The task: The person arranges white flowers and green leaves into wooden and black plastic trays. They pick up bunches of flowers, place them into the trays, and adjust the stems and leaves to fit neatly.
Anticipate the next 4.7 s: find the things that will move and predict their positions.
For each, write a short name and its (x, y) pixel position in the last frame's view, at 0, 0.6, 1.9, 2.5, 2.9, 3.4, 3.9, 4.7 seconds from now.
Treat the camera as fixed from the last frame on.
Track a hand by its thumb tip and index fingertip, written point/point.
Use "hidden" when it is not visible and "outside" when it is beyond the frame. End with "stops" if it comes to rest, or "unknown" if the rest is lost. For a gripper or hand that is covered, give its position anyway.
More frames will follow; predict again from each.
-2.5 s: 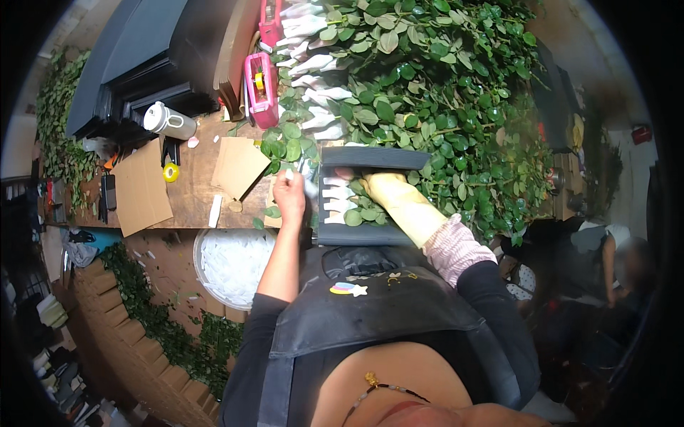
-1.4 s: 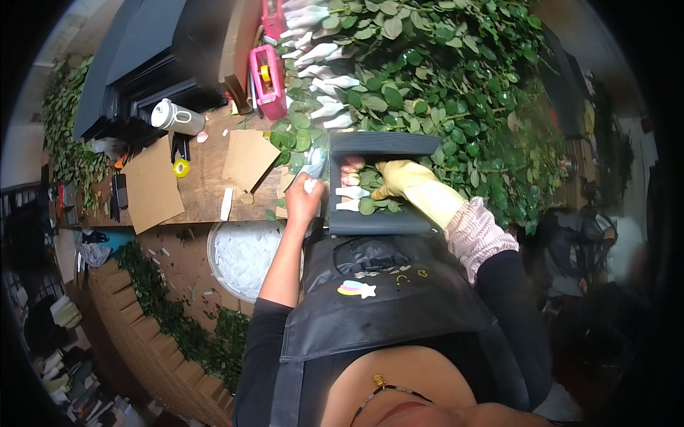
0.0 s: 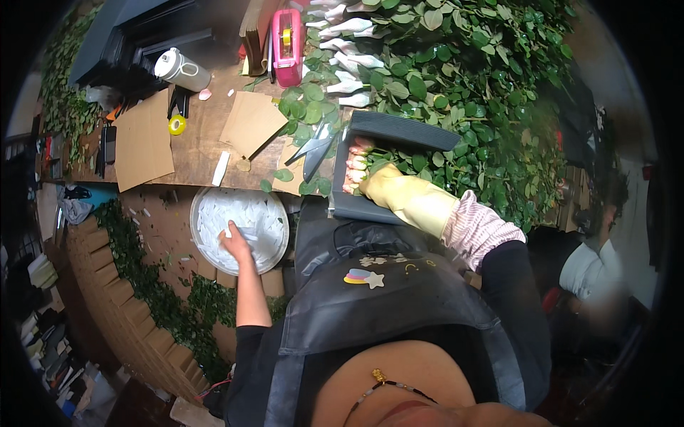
left hand: (234, 219)/(230, 222) (352, 190)/(345, 150) (358, 171)/(350, 156) (354, 171)/(337, 142) (355, 158)/(347, 146) (354, 160)/(345, 143) (359, 160)/(353, 143) outside
right hand: (368, 192)/(366, 187) (377, 192)/(370, 185) (370, 176)/(366, 164) (367, 163)/(365, 156) (366, 158)/(361, 152) (378, 158)/(373, 149) (371, 155)/(373, 153) (408, 175)/(402, 151)

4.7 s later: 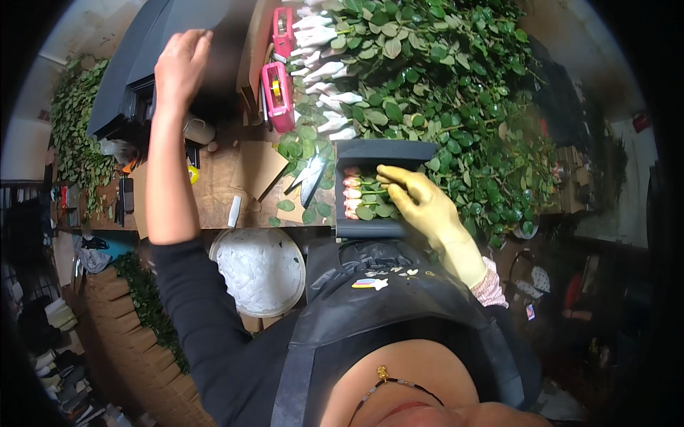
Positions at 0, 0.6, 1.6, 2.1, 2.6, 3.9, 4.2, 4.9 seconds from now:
black corrugated sheet: hidden (387, 132) (379, 154) (381, 148) (390, 154) (373, 154) (365, 161) (363, 147)
small cardboard piece: (262, 169) (262, 169) (262, 169) (262, 169) (281, 186) (363, 190) stops
left hand: (209, 45)/(198, 34) (337, 192)/(327, 193) (368, 209)/(365, 184) (373, 206)/(373, 187) (373, 209)/(377, 186) (355, 202)/(356, 194) (351, 206)/(352, 198) (350, 207)/(351, 194)
right hand: (394, 189)/(385, 170) (415, 191)/(415, 193) (375, 192)/(368, 170) (298, 177)/(290, 161) (315, 189)/(308, 180) (419, 118)/(421, 93) (424, 128)/(421, 116) (524, 120)/(521, 101)

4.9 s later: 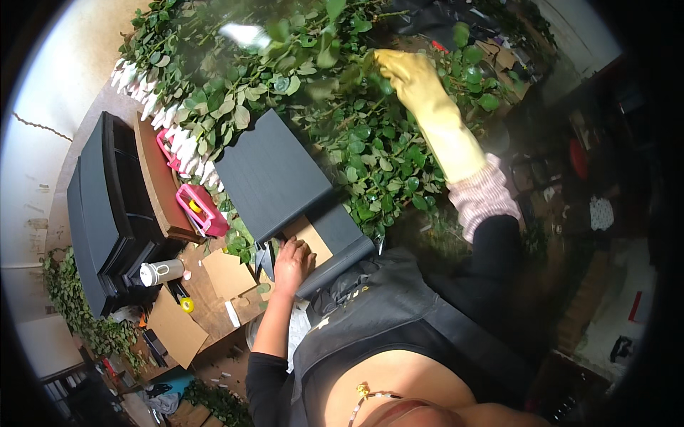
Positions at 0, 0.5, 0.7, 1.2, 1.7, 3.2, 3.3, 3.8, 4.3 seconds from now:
black corrugated sheet: (289, 203) (293, 205) (293, 204) (286, 205) (287, 204) (292, 198) (292, 198) (287, 203) (274, 180)
small cardboard piece: (309, 239) (300, 239) (308, 242) (304, 236) (306, 237) (296, 234) stops
leafy rose stem: (331, 48) (363, 226) (361, 229) (361, 231) (362, 227) (348, 238) stops
leafy rose stem: hidden hidden hidden hidden (322, 116) (345, 221) stops
leafy rose stem: hidden hidden hidden hidden hidden hidden hidden (296, 112) (330, 170)
left hand: (312, 257)/(305, 246) (320, 266)/(305, 241) (319, 265)/(314, 252) (319, 271)/(314, 257) (316, 269)/(316, 256) (323, 266)/(309, 242) (323, 267)/(314, 248) (313, 262)/(312, 249) (312, 256)/(307, 245)
right hand: (390, 75)/(371, 61) (406, 212)/(399, 211) (392, 220)/(386, 215) (379, 173)/(371, 162) (333, 138)/(330, 135) (392, 198)/(385, 198) (395, 198)/(387, 195) (312, 128)/(303, 121) (392, 131)/(372, 125)

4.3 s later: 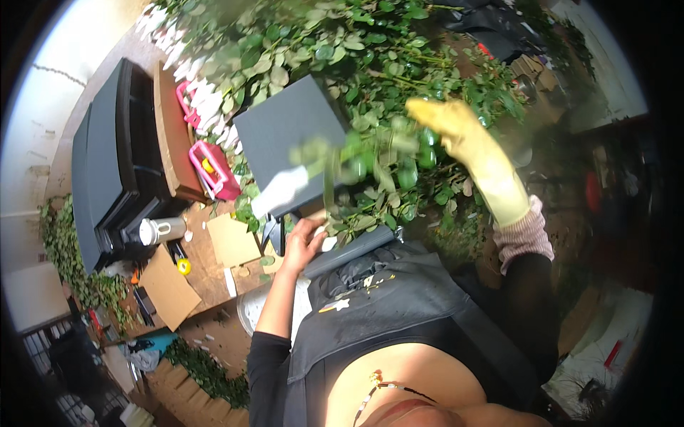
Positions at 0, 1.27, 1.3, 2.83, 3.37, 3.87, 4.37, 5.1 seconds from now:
black corrugated sheet: (297, 149) (308, 168) (306, 168) (307, 163) (303, 167) (306, 163) (305, 169) (309, 172)
leafy rose stem: (363, 152) (359, 203) stops
leafy rose stem: hidden (443, 68) (434, 67) (365, 197) (365, 197) (365, 197) hidden hidden
leafy rose stem: hidden hidden hidden hidden (289, 41) (272, 29) (256, 69) (243, 82)
left hand: (324, 235)/(320, 223) (323, 235)/(316, 214) (322, 234)/(315, 214) (316, 228)/(305, 213) stops
right hand: (433, 125)/(416, 114) (460, 72)/(450, 64) (451, 78)/(439, 69) (368, 117)/(360, 109) (307, 40)/(305, 31) outside (294, 48)/(281, 43) (262, 49)/(258, 49)

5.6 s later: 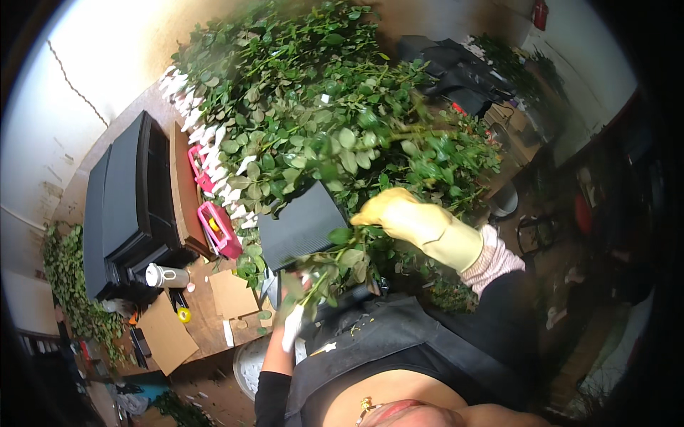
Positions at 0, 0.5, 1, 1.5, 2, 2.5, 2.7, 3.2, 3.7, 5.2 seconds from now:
black corrugated sheet: (305, 230) (306, 241) stops
leafy rose stem: (349, 274) (349, 274) (349, 274) (349, 274) (349, 274) (349, 274) (349, 274) (349, 274) (330, 280) (328, 286)
leafy rose stem: (348, 266) (348, 266) (348, 266) (348, 266) (348, 266) (339, 268) (337, 267) (333, 269) (323, 272) (324, 276)
leafy rose stem: (340, 254) (340, 263) (339, 258) (332, 248) (327, 253) (323, 258) (321, 258) (321, 260) (311, 265) (311, 265)
white foam bud sleeves: (293, 325) (289, 313) (304, 273) (308, 263) (303, 269) (275, 294) (298, 283) (301, 293) (289, 312) hidden
left hand: (312, 281)/(303, 271) (306, 279)/(306, 272) (313, 281)/(312, 272) (311, 265)/(300, 259) (297, 272)/(292, 277) (275, 287)/(274, 292) (302, 276)/(299, 283) (310, 286)/(307, 293) (300, 306)/(289, 308) (330, 302)/(304, 275)
right hand: (363, 221)/(361, 211) (373, 233)/(369, 231) (338, 276)/(331, 259) (328, 257)/(332, 246) (326, 264)/(330, 252) (326, 268)/(330, 254) (330, 272)/(332, 257) (337, 281)/(335, 261) (321, 276)/(317, 269) (331, 286)/(328, 281)

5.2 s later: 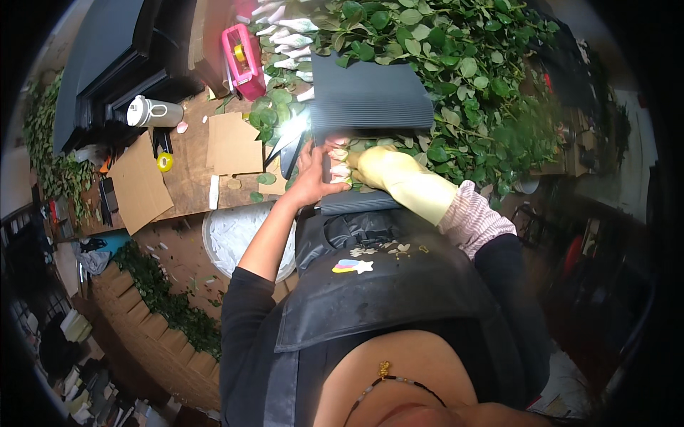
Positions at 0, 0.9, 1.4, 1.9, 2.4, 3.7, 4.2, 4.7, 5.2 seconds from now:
black corrugated sheet: (372, 115) (372, 115) (372, 115) (372, 115) (372, 115) (373, 162) (373, 135) (375, 125) (382, 134)
small cardboard piece: (236, 144) (236, 144) (236, 144) (236, 144) (236, 144) (236, 144) (236, 144) (232, 163) (350, 156)
left hand: (346, 188)/(328, 146) (345, 162)/(336, 151) (345, 159)/(325, 134) (341, 150)/(331, 139) (344, 151)/(332, 138) (367, 177)/(370, 134) (364, 166)/(374, 136) (374, 163)/(380, 138) (340, 173)/(341, 142)
right hand: (362, 173)/(357, 165) (360, 155)/(362, 138) (357, 152)/(358, 148) (358, 143)/(344, 132) (351, 147)/(346, 137) (380, 178)/(374, 152) (315, 194)/(309, 176) (253, 167)/(244, 155) (360, 160)/(362, 163)

